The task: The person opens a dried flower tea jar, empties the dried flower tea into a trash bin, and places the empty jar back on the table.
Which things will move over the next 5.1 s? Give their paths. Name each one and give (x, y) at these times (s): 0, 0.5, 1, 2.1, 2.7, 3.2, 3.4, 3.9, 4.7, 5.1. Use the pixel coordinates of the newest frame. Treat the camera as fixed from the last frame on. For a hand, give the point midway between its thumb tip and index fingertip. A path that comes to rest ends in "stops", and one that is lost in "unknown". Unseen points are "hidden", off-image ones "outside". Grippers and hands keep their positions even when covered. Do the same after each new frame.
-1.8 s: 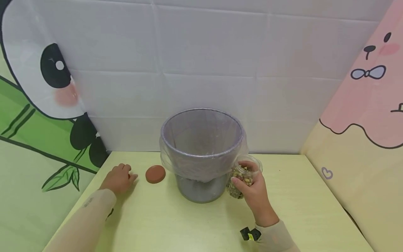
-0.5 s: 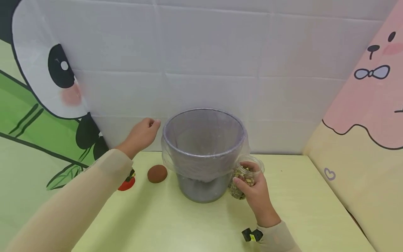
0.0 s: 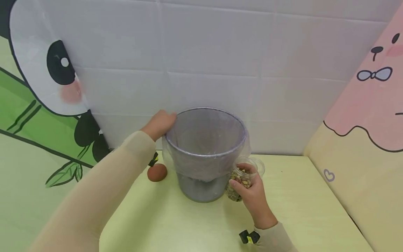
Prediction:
clear glass flower tea jar: (239, 183) (238, 182) (238, 181) (246, 176) (254, 163) (260, 148) (257, 142) (250, 132) (245, 116) (246, 111)
right hand: (228, 172) (227, 172) (227, 173) (237, 167) (241, 158) (245, 146) (243, 144) (238, 138) (239, 123) (241, 115)

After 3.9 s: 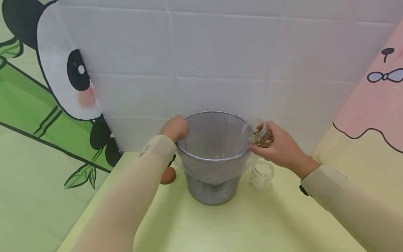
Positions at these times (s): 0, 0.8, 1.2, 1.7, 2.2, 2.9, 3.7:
clear glass flower tea jar: (259, 134) (254, 119) (255, 113) (256, 112) (253, 121) (256, 116) (255, 110)
right hand: (247, 140) (248, 125) (250, 118) (252, 114) (251, 123) (254, 115) (253, 104)

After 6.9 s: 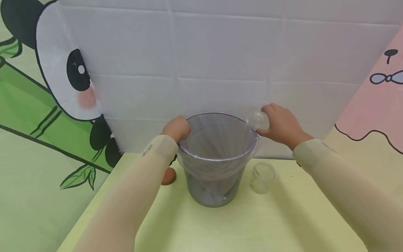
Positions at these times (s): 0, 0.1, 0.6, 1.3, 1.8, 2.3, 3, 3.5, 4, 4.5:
clear glass flower tea jar: (258, 121) (260, 121) (267, 118) (286, 129) (293, 150) (290, 161) (285, 169) (284, 162) stops
right hand: (254, 122) (255, 123) (259, 121) (276, 129) (285, 144) (280, 158) (276, 165) (274, 163) (280, 166) unknown

